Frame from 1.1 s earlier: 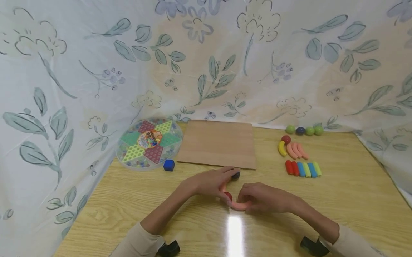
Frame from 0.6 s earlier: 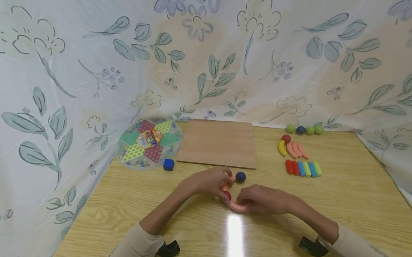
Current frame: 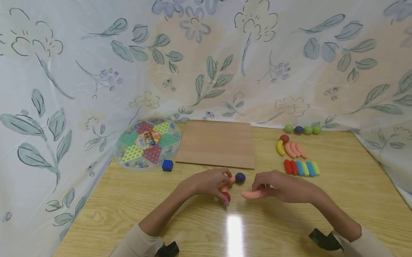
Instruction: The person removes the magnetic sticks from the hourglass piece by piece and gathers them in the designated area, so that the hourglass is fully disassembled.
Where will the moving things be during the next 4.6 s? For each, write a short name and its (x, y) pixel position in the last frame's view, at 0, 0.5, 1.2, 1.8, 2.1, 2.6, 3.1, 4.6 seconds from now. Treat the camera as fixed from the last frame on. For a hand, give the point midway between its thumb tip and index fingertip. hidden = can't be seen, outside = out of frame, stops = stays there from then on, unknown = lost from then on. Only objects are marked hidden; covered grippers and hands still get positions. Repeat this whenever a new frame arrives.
pink curved magnetic stick: (253, 195) (296, 139) (307, 148) stops
dark blue magnetic ball: (240, 178) (240, 178) (240, 178) (240, 178) (240, 178) (243, 178) (243, 178) (268, 148)
left hand: (231, 199) (231, 199) (232, 198) (233, 199) (233, 199) (238, 193) stops
right hand: (259, 196) (298, 143) (314, 153) (311, 149) (290, 149) (242, 180) (240, 181) (268, 149)

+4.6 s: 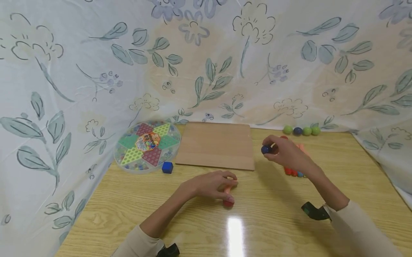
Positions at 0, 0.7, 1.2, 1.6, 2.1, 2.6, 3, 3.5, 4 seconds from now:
dark blue magnetic ball: (266, 150) (280, 126) (280, 128) (280, 129) stops
pink curved magnetic stick: (229, 187) (229, 187) (230, 187) (229, 186) (230, 187) (234, 186) (237, 185) (240, 187) (254, 175)
red magnetic ball: (228, 203) (228, 203) (228, 202) (228, 202) (228, 202) (228, 199) (230, 196) (230, 196) (234, 189)
right hand: (267, 151) (282, 127) stops

